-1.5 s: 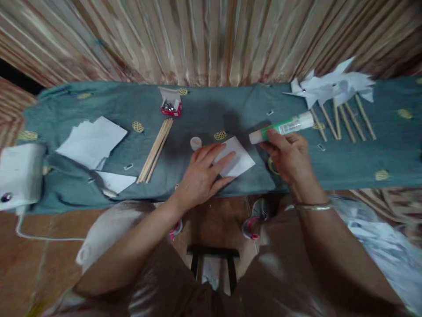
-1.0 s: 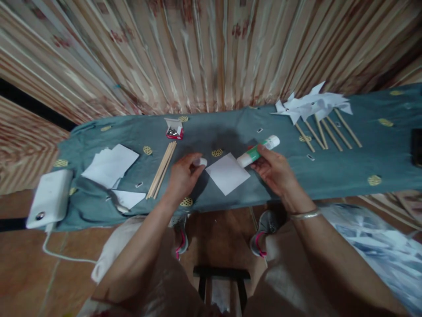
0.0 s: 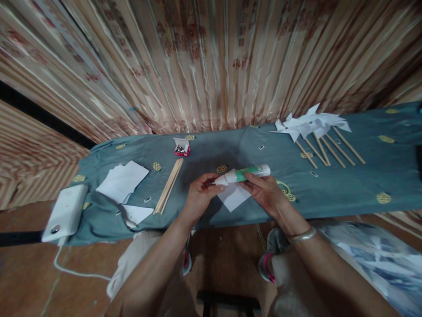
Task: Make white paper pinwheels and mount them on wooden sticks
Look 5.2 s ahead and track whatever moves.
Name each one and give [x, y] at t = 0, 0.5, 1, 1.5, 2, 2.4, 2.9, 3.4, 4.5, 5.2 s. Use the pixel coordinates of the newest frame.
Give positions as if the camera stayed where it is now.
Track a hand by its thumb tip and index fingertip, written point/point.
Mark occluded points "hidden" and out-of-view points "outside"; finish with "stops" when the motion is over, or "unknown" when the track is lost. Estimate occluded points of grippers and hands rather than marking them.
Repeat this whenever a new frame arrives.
green and white glue stick: [248, 173] [245, 176] [235, 179] [196, 173] [198, 175] stops
white glue stick cap: [221, 180] [222, 182] [216, 187] [184, 182] stops
white paper square with diagonal cuts: [233, 194] [233, 194] [233, 194] [233, 194] [234, 189] [234, 183] [236, 186] [239, 188] [236, 184] [236, 182]
left hand: [227, 187]/[221, 178] [227, 189]/[221, 179] [224, 192]/[221, 183] [192, 181]/[190, 177] [226, 203]/[229, 200] [225, 202]/[229, 199] [231, 207]/[233, 198] [235, 209]/[238, 206] [238, 211]/[241, 202] [235, 206]/[242, 198]
right hand: [245, 174]/[247, 171] [242, 176]/[243, 174] [229, 180]/[228, 180] [243, 182]/[239, 181] [248, 201]/[240, 194] [249, 203]/[241, 196] [248, 201]/[241, 199] [256, 206]/[247, 202] [252, 201]/[244, 196] [244, 200]/[241, 201]

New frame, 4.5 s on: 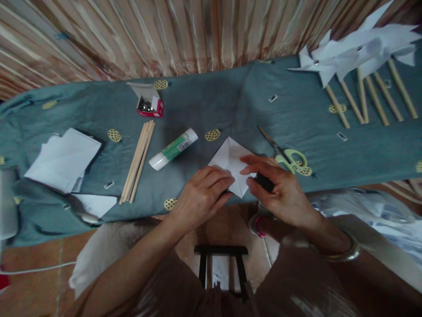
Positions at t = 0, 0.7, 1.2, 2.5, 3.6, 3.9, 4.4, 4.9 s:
white paper square with diagonal cuts: [233, 166] [233, 161] [233, 160] [236, 162] [236, 163] [235, 163] [236, 162] [240, 172]
left hand: [232, 195]/[237, 183] [230, 190]/[239, 179] [228, 186]/[237, 181] [228, 185]/[236, 180] [230, 185]/[238, 180] [229, 185]/[237, 181] [231, 186]/[237, 180] [228, 185]/[232, 180]
right hand: [252, 181]/[242, 175] [242, 179]/[238, 181] [242, 178]/[239, 181] [244, 176]/[240, 178] [247, 179]/[234, 172] [246, 180]/[230, 173] [243, 181]/[228, 174] [258, 167]/[249, 148]

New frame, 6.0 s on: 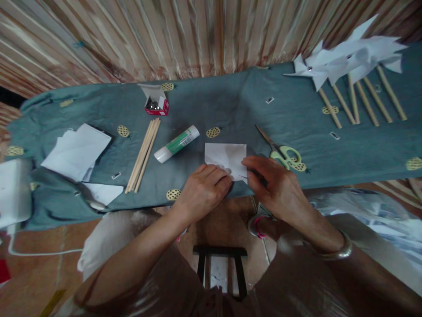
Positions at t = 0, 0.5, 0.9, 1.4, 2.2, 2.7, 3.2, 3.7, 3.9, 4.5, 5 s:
left hand: [230, 183]/[231, 181] [228, 192]/[231, 189] [229, 194]/[236, 185] [230, 192]/[235, 188] stops
right hand: [252, 173]/[241, 164] [242, 189]/[241, 192] [240, 180]/[237, 183] [240, 179]/[237, 180] [238, 185]/[238, 180] [239, 183]/[238, 180] [239, 184]/[236, 180] [238, 186]/[230, 175] [239, 186]/[227, 176] [241, 188]/[226, 177] [244, 186]/[228, 176]

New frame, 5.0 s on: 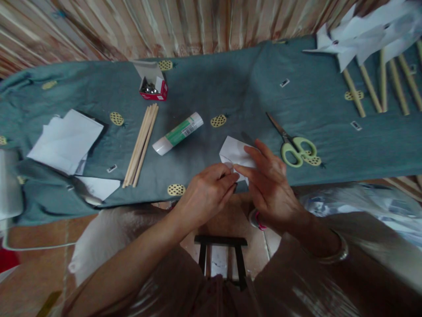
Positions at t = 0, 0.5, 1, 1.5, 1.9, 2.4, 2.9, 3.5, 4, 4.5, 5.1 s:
green and white glue stick: [181, 132] [181, 132] [181, 132] [181, 132] [181, 132] [181, 132] [181, 132] [181, 132] [178, 133] [204, 138] [230, 150]
white glue stick cap: [161, 147] [161, 147] [161, 147] [161, 147] [161, 147] [161, 147] [161, 147] [161, 147] [168, 152] [177, 157] [180, 170]
white paper square with diagonal cuts: [238, 159] [240, 162] [241, 162] [238, 163] [238, 167] [238, 167] [240, 170] [238, 171] [234, 179] [237, 184] [237, 184]
left hand: [236, 184]/[240, 179] [235, 184]/[239, 181] [223, 174]/[229, 170] [242, 192]/[240, 179] [239, 189]/[240, 181] [235, 189]/[237, 184] [233, 192]/[233, 190] [236, 196]/[232, 195] [179, 151]/[169, 127] [192, 157]/[194, 148] [204, 171]/[202, 157]
right hand: [252, 181]/[235, 170] [256, 181]/[240, 165] [262, 168]/[253, 149] [262, 171]/[251, 167] [263, 176]/[251, 174] [266, 181]/[252, 176] [255, 185]/[250, 185] [246, 184]/[244, 184] [243, 175]/[241, 176] [241, 147]/[240, 123] [250, 146]/[245, 138]

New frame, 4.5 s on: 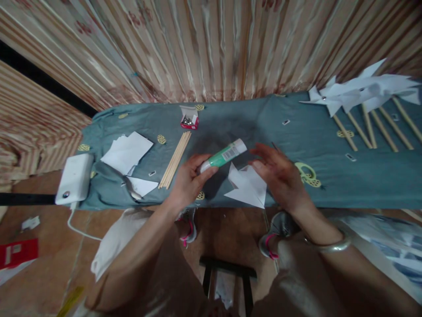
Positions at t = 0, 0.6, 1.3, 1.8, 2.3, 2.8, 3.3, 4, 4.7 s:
green and white glue stick: [225, 156] [243, 165] [286, 162] [268, 172] [260, 175] [259, 171] [263, 172] stops
left hand: [216, 168]/[217, 162] [225, 178]/[223, 169] [235, 202]/[248, 194] [239, 213]/[248, 201] stops
right hand: [252, 163]/[252, 147] [258, 162]/[254, 158] [270, 166]/[271, 165] [251, 184]/[254, 180] [246, 187]/[251, 183] [246, 185]/[252, 182] [249, 183]/[254, 174] [247, 187]/[253, 184] [249, 185]/[254, 182]

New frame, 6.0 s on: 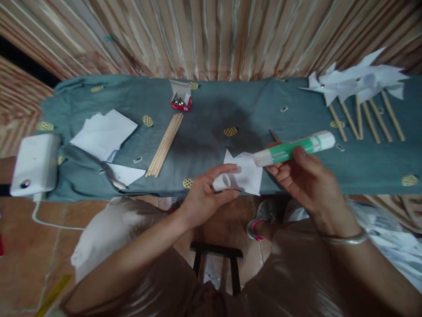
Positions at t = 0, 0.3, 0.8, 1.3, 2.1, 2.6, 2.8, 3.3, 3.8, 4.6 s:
green and white glue stick: [295, 149] [264, 157] [256, 159] [253, 159] [212, 143] [208, 148] stops
white glue stick cap: [222, 182] [220, 176] [221, 176] [222, 173] [195, 154] [190, 155] stops
white paper square with diagonal cuts: [244, 173] [244, 173] [244, 173] [244, 173] [244, 173] [243, 168] [243, 167] [242, 167] [252, 166] [252, 165]
left hand: [241, 193]/[239, 172] [238, 182]/[236, 163] [240, 182]/[239, 161] [236, 179]/[235, 157] [208, 154]/[206, 145] [219, 177]/[230, 168] [233, 194]/[244, 187] [221, 173]/[230, 169] [245, 179]/[249, 174] [243, 175]/[244, 174]
right hand: [290, 148]/[273, 151] [259, 159]/[253, 161] [250, 164]/[248, 163] [242, 167]/[243, 161] [257, 158]/[256, 153] [263, 184]/[252, 173] [258, 185]/[250, 178] [263, 183]/[251, 176] [269, 179]/[258, 175] [264, 181]/[256, 177]

